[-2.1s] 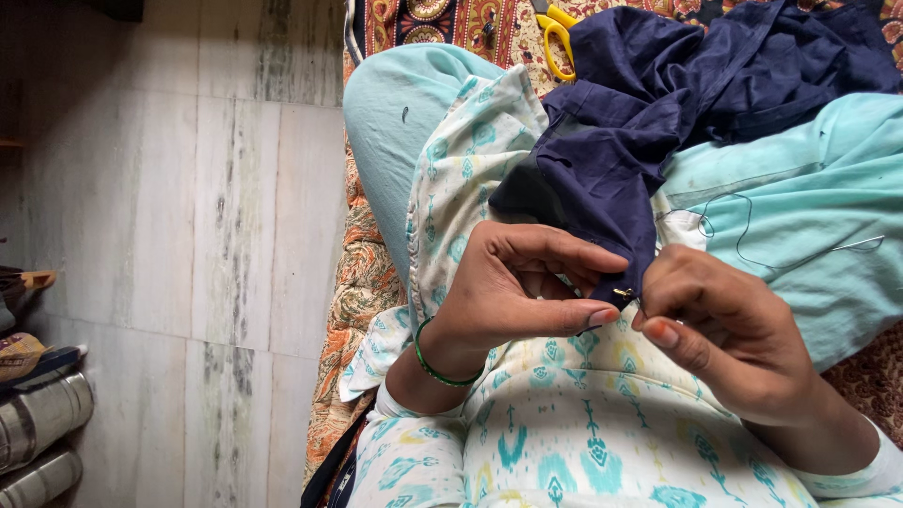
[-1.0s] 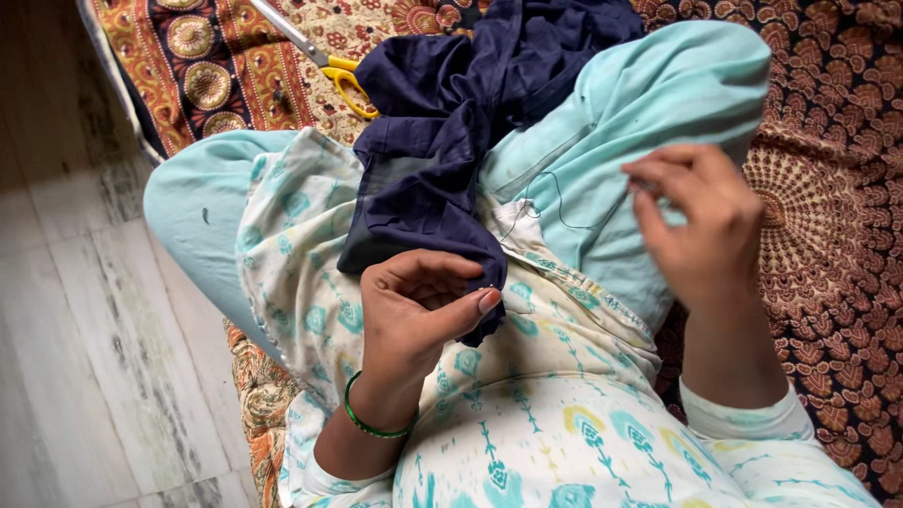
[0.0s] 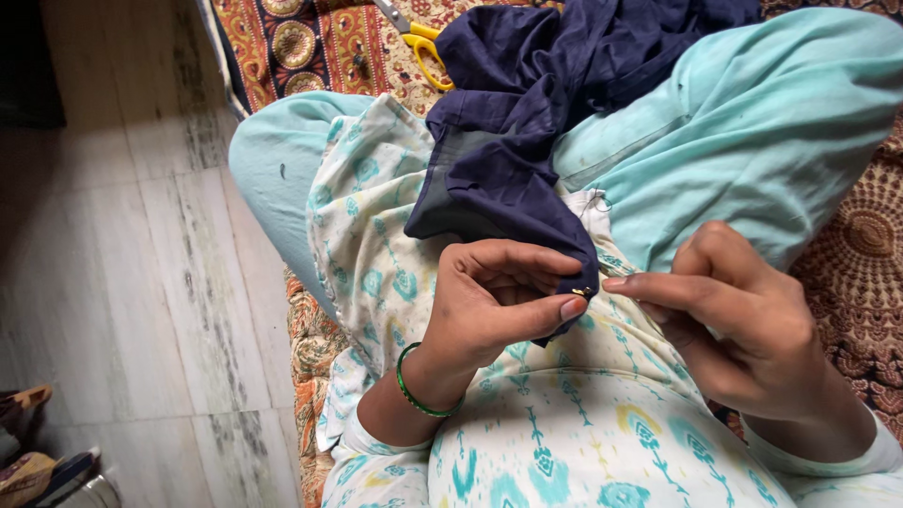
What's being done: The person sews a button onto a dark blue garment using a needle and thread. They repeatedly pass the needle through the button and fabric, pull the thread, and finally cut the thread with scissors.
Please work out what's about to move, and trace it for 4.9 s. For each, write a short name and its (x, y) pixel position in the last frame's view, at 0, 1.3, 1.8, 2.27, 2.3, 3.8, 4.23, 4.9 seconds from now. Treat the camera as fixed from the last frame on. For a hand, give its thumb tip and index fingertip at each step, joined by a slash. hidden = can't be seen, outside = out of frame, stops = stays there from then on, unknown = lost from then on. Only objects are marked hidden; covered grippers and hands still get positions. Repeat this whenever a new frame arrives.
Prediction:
dark blue garment: (543, 113) (524, 134) (531, 128) (546, 113) (544, 114) (516, 131) (512, 128) (517, 121)
sewing needle with dark thread: (604, 286) (587, 322) (590, 305) (573, 279) (571, 279) (550, 294) (539, 292) (513, 287)
left hand: (569, 307)/(571, 267) (560, 325)/(569, 304) (564, 308)/(568, 285) (554, 279)/(548, 255) (554, 278)/(548, 255) (525, 304)/(510, 278) (493, 295)/(481, 268) (509, 274)/(496, 253)
right hand: (658, 307)/(630, 272) (634, 336)/(614, 311) (608, 327)/(623, 291) (593, 301)/(590, 285) (599, 299)/(595, 285) (644, 134)/(649, 133) (838, 40)/(825, 55) (551, 298)/(548, 267)

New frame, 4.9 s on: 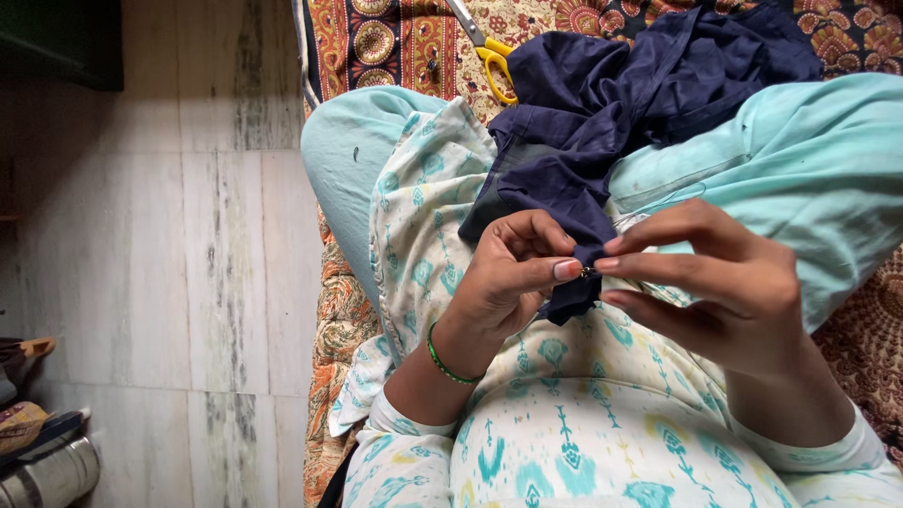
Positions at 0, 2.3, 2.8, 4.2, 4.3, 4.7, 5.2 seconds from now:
sewing needle with dark thread: (595, 268) hidden (598, 243) (566, 244) (581, 247) (608, 255) (618, 267)
left hand: (566, 268)/(556, 248) (471, 197)/(451, 195) (476, 204)/(456, 203) (546, 274)/(537, 238) (552, 279)/(545, 238) (570, 283)/(563, 229) (575, 287)/(573, 206)
right hand: (612, 292)/(618, 260) (689, 210)/(712, 171) (626, 248)/(605, 237) (591, 247)/(575, 236) (608, 247)/(592, 236) (617, 272)/(606, 251) (629, 257)/(632, 240)

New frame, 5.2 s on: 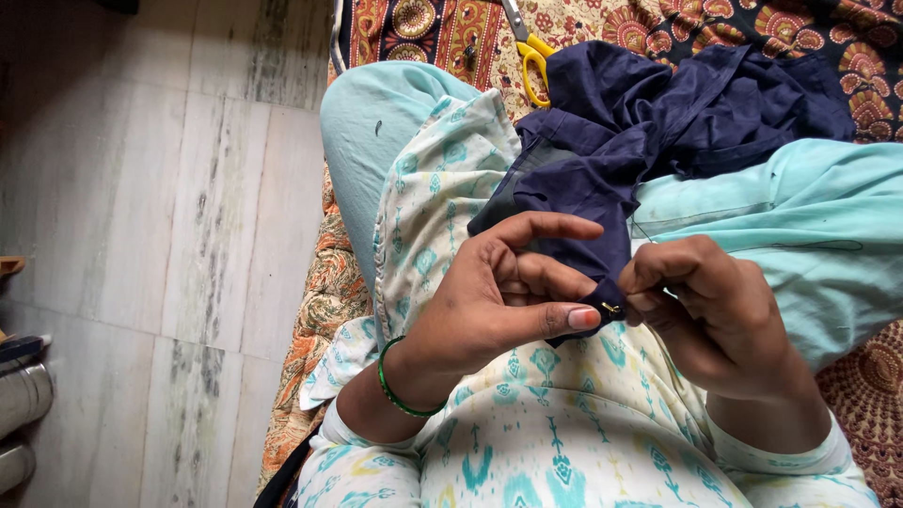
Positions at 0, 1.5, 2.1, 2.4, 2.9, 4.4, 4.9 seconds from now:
dark blue garment: (628, 144) (616, 150) (617, 151) (616, 152) (624, 150) (692, 124) (705, 144)
sewing needle with dark thread: (624, 301) (624, 336) (619, 333) (614, 328) (611, 301) (853, 284) (902, 363)
left hand: (580, 317)/(591, 230) (582, 340)/(602, 230) (580, 332)/(601, 233) (580, 333)/(602, 231) (581, 313)/(600, 234) (713, 285)/(723, 243) (763, 284)/(824, 263)
right hand: (637, 292)/(644, 276) (636, 339)/(647, 313) (620, 338)/(632, 320) (621, 339)/(626, 313) (624, 308)/(622, 292) (868, 295)/(882, 288) outside

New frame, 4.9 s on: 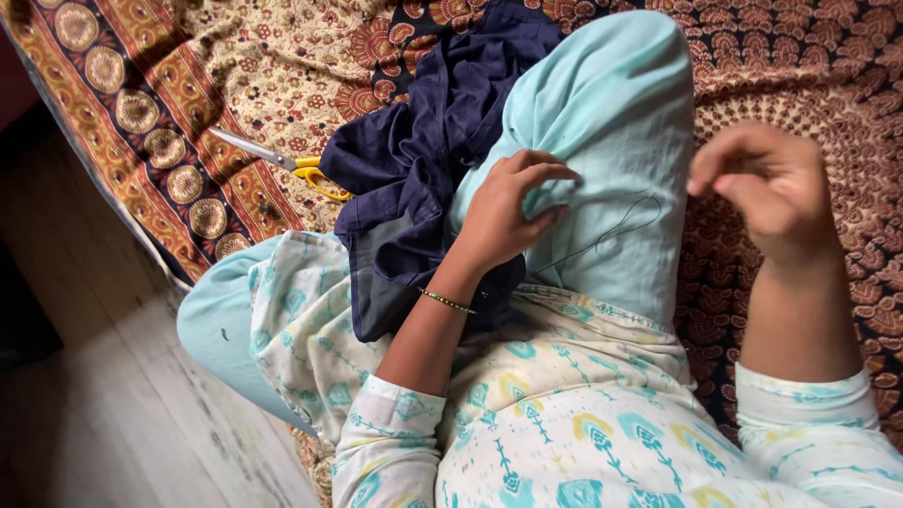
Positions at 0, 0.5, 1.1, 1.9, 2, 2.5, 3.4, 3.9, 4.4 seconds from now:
dark blue garment: (423, 162) (426, 172) (414, 183) (401, 179) (394, 167) (372, 137) (368, 106) stops
sewing needle with dark thread: (690, 195) (579, 201) (556, 214) (304, 126) (290, 124) (293, 95) (326, 130) (336, 141) (339, 145)
left hand: (559, 213)/(575, 171) (489, 250)/(477, 239) (524, 260)/(524, 224) (320, 207)/(293, 166) (308, 189)/(281, 156) (337, 168)/(331, 150) (351, 166)/(348, 160) (349, 173)/(350, 158) (348, 177)/(352, 157)
right hand: (707, 181)/(700, 187) (583, 208)/(587, 196) (577, 216)/(577, 209) (323, 118)/(314, 119) (295, 100)/(287, 103) (297, 79)/(284, 67) (379, 96)/(311, 108) (399, 111)/(324, 120) (379, 126)/(331, 121)

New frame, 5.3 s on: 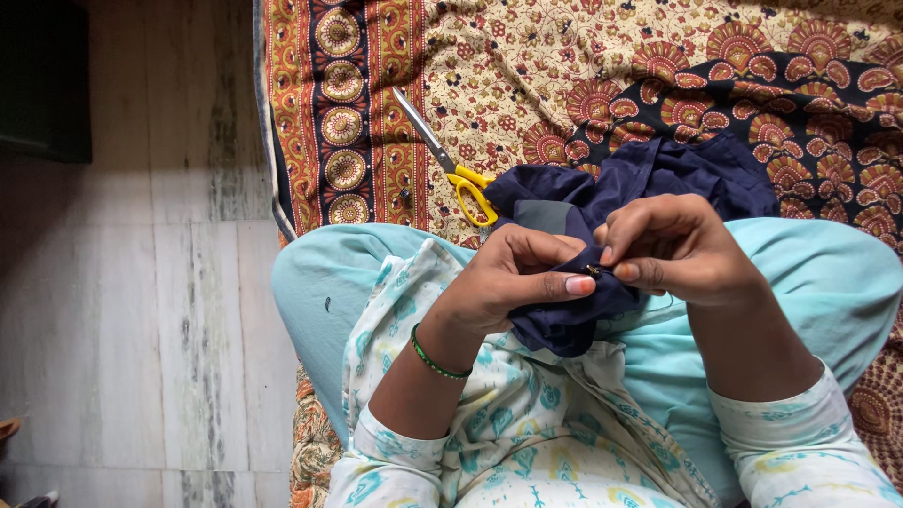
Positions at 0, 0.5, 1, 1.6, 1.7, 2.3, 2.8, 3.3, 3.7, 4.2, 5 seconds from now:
dark blue garment: (614, 198) (607, 198) (615, 286) (617, 277) (618, 277) (645, 285) (589, 213) (590, 215) (642, 245) (663, 235) (657, 255)
sewing needle with dark thread: (600, 267) (594, 266) (583, 247) (600, 306) (603, 313) (584, 364) hidden hidden hidden (637, 291) (633, 302)
left hand: (579, 288)/(596, 280) (580, 294)/(594, 287) (571, 290)/(593, 253) (568, 280)/(579, 292) (574, 283)/(583, 296) (559, 233)/(553, 243) (421, 130)/(421, 131) (389, 134)/(396, 144) (545, 220)/(533, 244) (608, 269)/(617, 256) (614, 298)/(611, 289)
right hand: (623, 276)/(616, 264) (625, 289)/(608, 255) (583, 269)/(587, 255) (587, 336)/(571, 341) (590, 341)/(576, 348) (589, 385)/(578, 367) (655, 421)/(663, 400) (739, 353)/(781, 327) (607, 314)/(627, 290) (641, 309)/(655, 294) (628, 309)/(652, 302)

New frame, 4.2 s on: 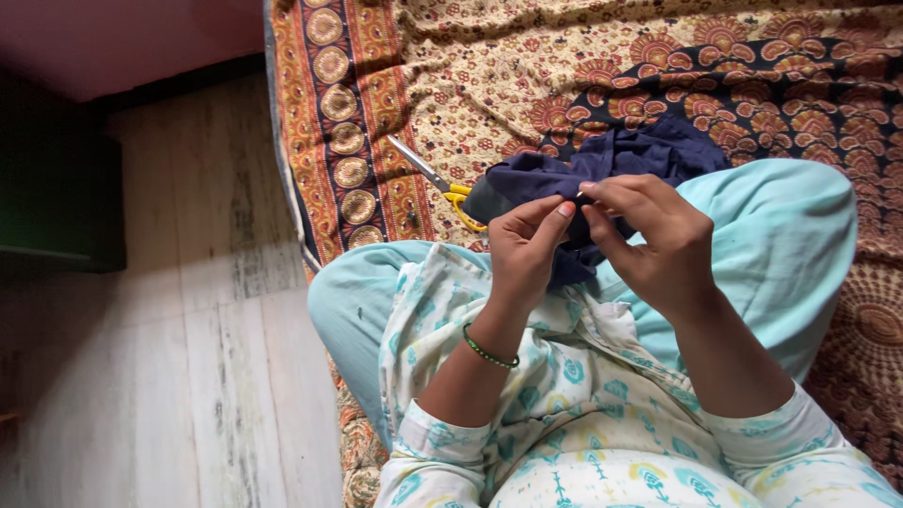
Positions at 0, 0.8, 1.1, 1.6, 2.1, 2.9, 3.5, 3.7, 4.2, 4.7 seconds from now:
dark blue garment: (600, 169) (592, 173) (583, 177) (572, 184) (581, 204) (589, 209) (598, 200) (597, 187) (603, 200) (611, 173)
sewing needle with dark thread: (580, 193) (584, 211) (583, 213) (554, 220) (523, 279) hidden hidden hidden (667, 194) hidden
left hand: (566, 208)/(572, 199) (575, 224)/(570, 215) (553, 224)/(561, 213) (542, 220)/(551, 219) (493, 181)/(489, 194) (472, 172)/(459, 196) (503, 177)/(507, 186) (506, 176)/(511, 184) (522, 182)/(518, 193) (560, 190)/(560, 201)
right hand: (589, 209)/(592, 188) (583, 220)/(597, 204) (576, 226)/(590, 207) (565, 233)/(556, 218) (550, 276)/(538, 267) (724, 233)/(716, 220) (636, 167)/(647, 162) (619, 183)/(632, 163) (690, 205)/(689, 193) (740, 292)/(745, 281)

